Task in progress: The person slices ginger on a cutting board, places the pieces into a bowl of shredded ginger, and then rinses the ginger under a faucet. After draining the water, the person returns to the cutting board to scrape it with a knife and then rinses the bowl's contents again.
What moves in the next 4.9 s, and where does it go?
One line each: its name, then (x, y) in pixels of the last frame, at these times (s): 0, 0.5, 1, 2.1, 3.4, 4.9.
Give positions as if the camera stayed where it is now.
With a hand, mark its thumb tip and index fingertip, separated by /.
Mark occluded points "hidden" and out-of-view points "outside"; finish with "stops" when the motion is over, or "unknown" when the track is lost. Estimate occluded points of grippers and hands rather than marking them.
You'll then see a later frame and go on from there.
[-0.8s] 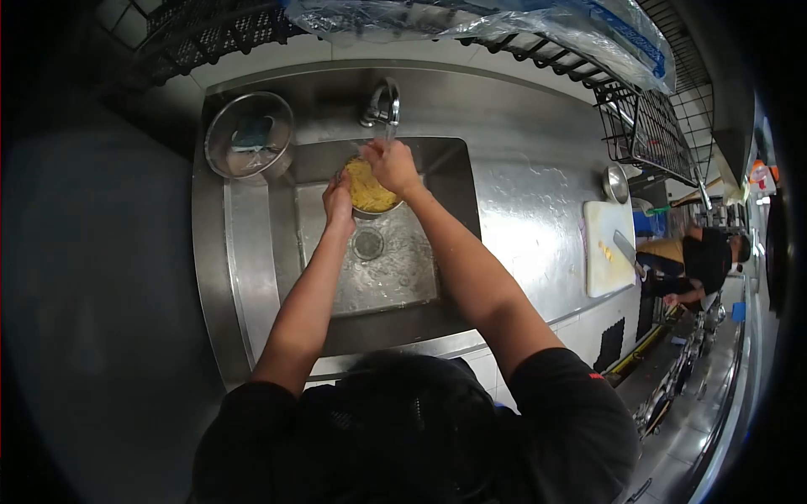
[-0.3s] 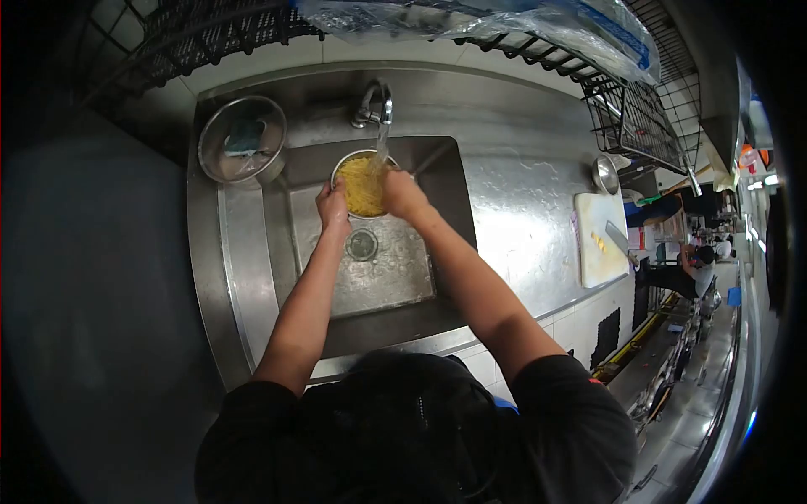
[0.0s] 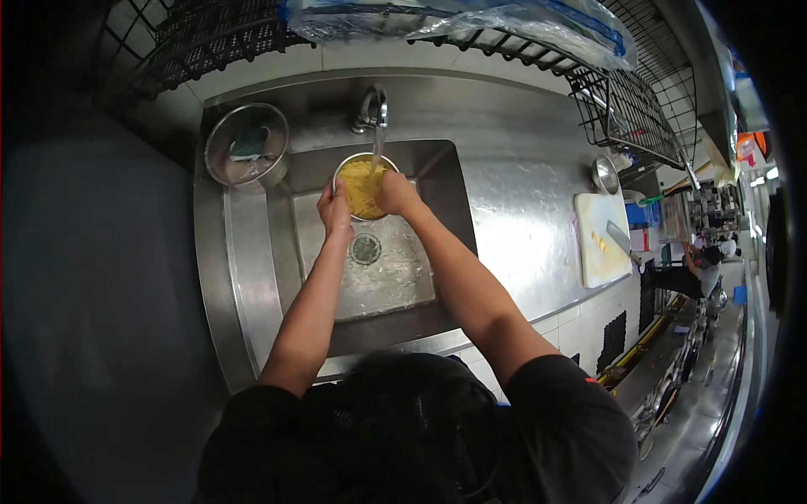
steel container of shredded ginger: (366, 186) (380, 191) (387, 194) (497, 233) (427, 199) (503, 177)
left hand: (339, 176)/(340, 172) (351, 174)/(355, 174) (364, 165)/(377, 169) (484, 204)/(486, 209) (405, 205)/(408, 208) (422, 203)/(421, 204)
right hand: (381, 187)/(382, 180) (371, 183)/(359, 176) (374, 202)/(363, 188) (515, 252)/(512, 235) (521, 216)/(517, 207) (601, 193)/(593, 196)

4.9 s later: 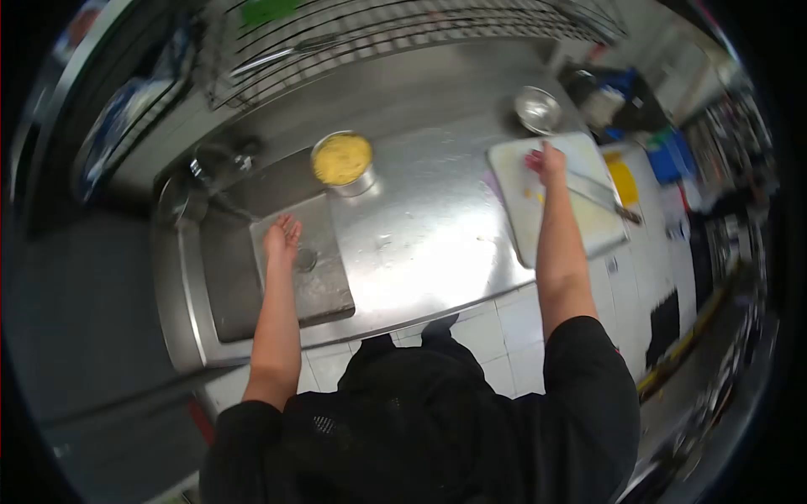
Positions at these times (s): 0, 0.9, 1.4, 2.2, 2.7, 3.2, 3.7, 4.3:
small empty steel bowl: (537, 110) (326, 254) (256, 206) (290, 223) (440, 31) outside stops
large kitchen knife: (603, 197) (603, 197) (603, 197) (603, 197) (603, 197) (597, 195) (586, 201) (576, 201)
left hand: (279, 212)/(285, 212) (252, 187)/(253, 186) (237, 223)/(226, 207) (262, 192)/(262, 189) (255, 144)/(257, 153) (281, 232)/(274, 226) (544, 208)/(542, 203) (492, 215)/(487, 212)
right hand: (540, 135)/(535, 143) (348, 238)/(351, 247) (249, 195)/(253, 190) (295, 218)/(275, 194) (435, 31)/outside (608, 198)/(615, 188) (610, 235)/(616, 235) (601, 228)/(596, 238)

